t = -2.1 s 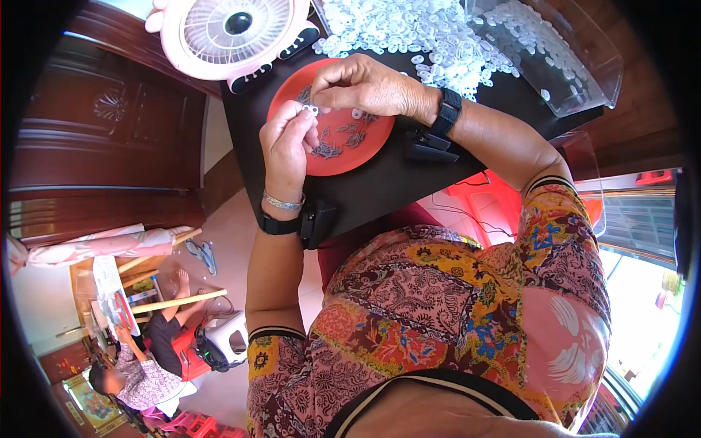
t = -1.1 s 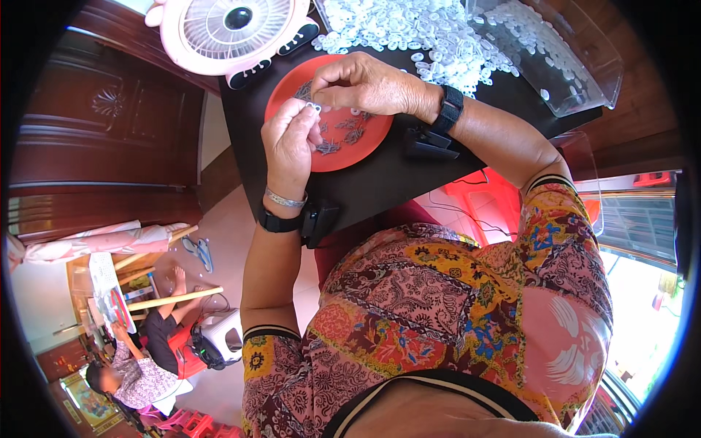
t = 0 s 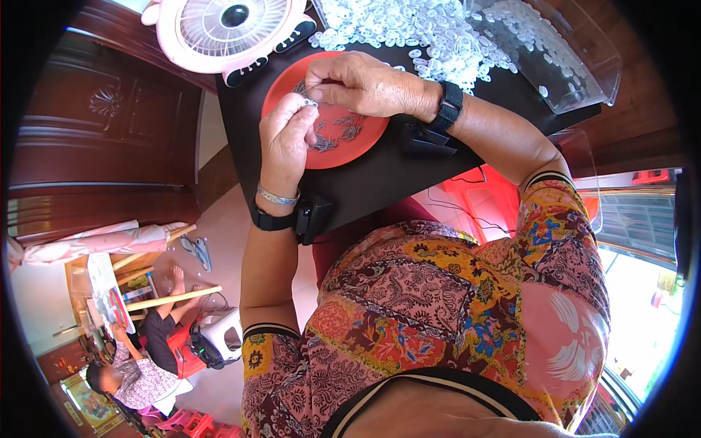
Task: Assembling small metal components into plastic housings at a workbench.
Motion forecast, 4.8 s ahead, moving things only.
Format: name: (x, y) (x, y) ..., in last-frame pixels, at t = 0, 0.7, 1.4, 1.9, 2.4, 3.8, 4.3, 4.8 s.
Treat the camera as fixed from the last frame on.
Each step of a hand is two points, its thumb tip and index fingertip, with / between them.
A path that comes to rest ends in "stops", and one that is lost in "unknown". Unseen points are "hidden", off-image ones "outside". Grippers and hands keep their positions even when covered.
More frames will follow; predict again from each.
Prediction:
white plastic housing half: (353, 106) (353, 106) (328, 97) (308, 90) (311, 82) (302, 93) (303, 93) (309, 99)
left hand: (312, 107)/(316, 117) (300, 101)/(305, 112) (301, 102)/(312, 111) (293, 99)/(305, 110) (302, 99)/(307, 114) (303, 101)/(313, 113) (293, 100)/(311, 102) (296, 98)/(313, 99)
right hand: (314, 95)/(317, 92) (353, 97)/(348, 88) (316, 101)/(308, 95) (314, 95)/(306, 92) (316, 79)/(308, 78) (312, 99)/(303, 90) (315, 111)/(300, 90) (323, 112)/(297, 92)

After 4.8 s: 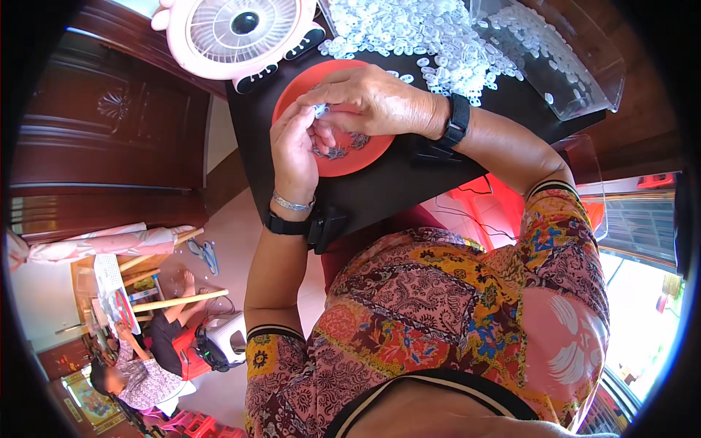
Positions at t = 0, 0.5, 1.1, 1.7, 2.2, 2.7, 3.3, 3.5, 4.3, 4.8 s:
left hand: (307, 107)/(323, 108) (303, 108)/(315, 108) (310, 110)/(318, 120) (308, 112)/(318, 123) (307, 113)/(322, 125) (308, 119)/(323, 131) (306, 107)/(318, 119) (299, 107)/(312, 118) (279, 194)/(285, 193) (287, 193)/(294, 198)
right hand: (333, 121)/(307, 102) (322, 116)/(326, 106) (327, 117)/(334, 118) (324, 126)/(306, 102) (329, 133)/(314, 110) (326, 137)/(326, 126) unknown

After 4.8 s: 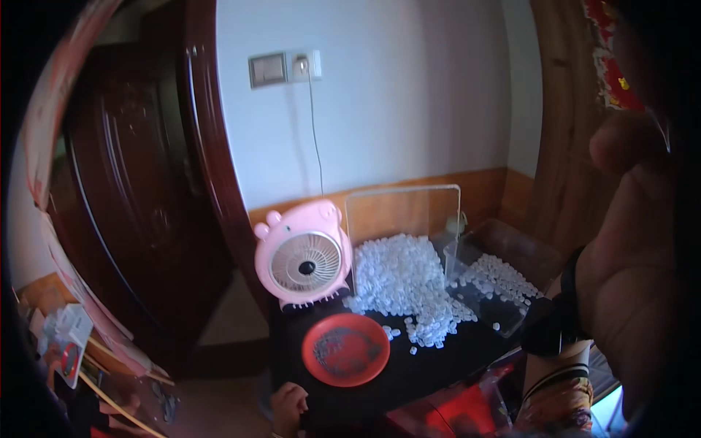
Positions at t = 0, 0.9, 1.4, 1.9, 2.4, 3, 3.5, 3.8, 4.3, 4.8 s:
white plastic housing half: (413, 350) (413, 350) (413, 350) (400, 351) (338, 389) (332, 389) (325, 386) (325, 387) stops
left hand: (300, 387)/(303, 392) (301, 386)/(307, 394) (300, 387)/(306, 393) (317, 389)/(321, 395) (342, 393)/(347, 393) (333, 392)/(341, 398) (326, 387)/(335, 394) (326, 389)/(335, 395) stops
right hand: (507, 124)/outside (406, 320)/(401, 309) (416, 349)/(413, 345) (408, 349)/(407, 346) (349, 391)/(350, 388) (365, 346)/(366, 346) (363, 349)/(363, 344) (348, 361)/(345, 359) (334, 382)/(335, 386) (338, 383)/(339, 385)

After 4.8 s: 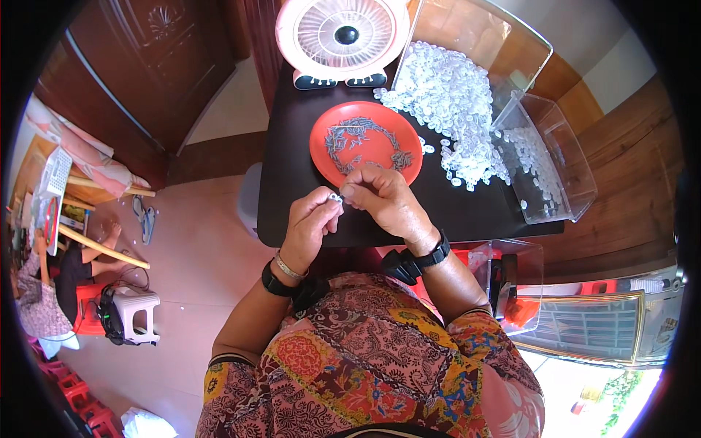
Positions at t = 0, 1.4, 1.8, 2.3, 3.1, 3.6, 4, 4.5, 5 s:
white plastic housing half: (428, 149) (428, 149) (428, 149) (419, 153) (404, 159) (342, 185) (342, 185) (337, 189) (336, 191)
right hand: (346, 191)/(346, 195) (348, 191)/(347, 196) (347, 197)/(346, 199) (425, 142)/(423, 138) (409, 160)/(408, 155) (348, 187)/(344, 178) (348, 188)/(346, 180) (345, 193)/(342, 188) (340, 207)/(340, 190)

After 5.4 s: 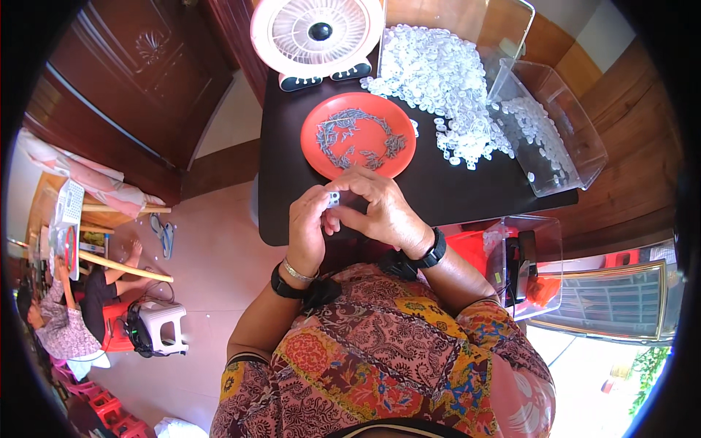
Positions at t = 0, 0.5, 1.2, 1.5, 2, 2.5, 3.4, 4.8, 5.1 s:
red plate of metal pins: (358, 138) (358, 138) (358, 138) (358, 138) (356, 142) (339, 164) (347, 163) stops
white plastic housing half: hidden hidden hidden hidden hidden (437, 135) hidden (323, 203) (324, 203)
left hand: (321, 192)/(337, 204) (325, 195)/(342, 204) (324, 199)/(339, 209) (332, 198)/(340, 177) (314, 187)/(326, 174) (286, 212)/(299, 200) (339, 220)/(353, 227) (322, 207)/(327, 219) (323, 206)/(327, 218)
right hand: (337, 212)/(332, 188) (338, 209)/(334, 194) (483, 111)/(491, 102) (510, 101)/(521, 89) (442, 139)/(443, 139) (435, 139)/(434, 136) (361, 227)/(360, 223) (362, 180)/(363, 179) (354, 171)/(352, 167)

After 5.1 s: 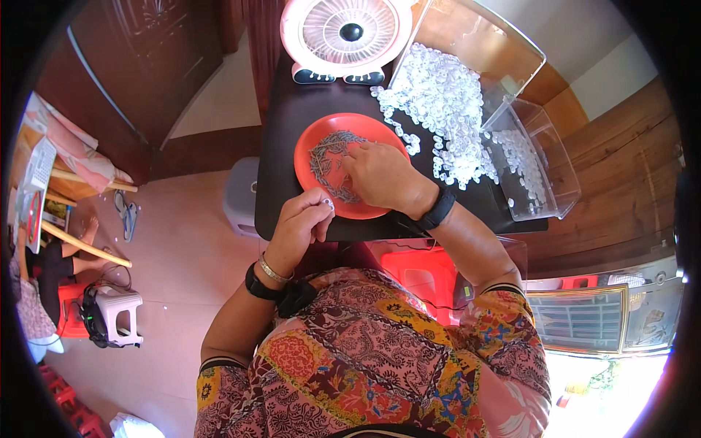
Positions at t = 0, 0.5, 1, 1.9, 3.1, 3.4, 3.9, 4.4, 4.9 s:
white plastic housing half: (329, 203) (345, 205) (350, 199) (345, 213) (339, 209) (346, 208) (339, 212) (339, 212) (341, 224)
white plastic housing half: hidden hidden hidden hidden (402, 134) (365, 189) (352, 201) (341, 205) (341, 221)
left hand: (327, 206)/(329, 218) (344, 206)/(346, 219) (350, 202)/(351, 214) (349, 216)/(341, 232) (337, 208)/(341, 223) (343, 210)/(345, 224) (336, 212)/(338, 226) stops
right hand: (356, 176)/(354, 171) (368, 172)/(364, 171) (368, 170)/(369, 178) (353, 212)/(359, 215) (405, 138)/(401, 134) (373, 190)/(363, 177) (360, 202)/(354, 191) (350, 211)/(345, 203) (347, 218)/(344, 210)

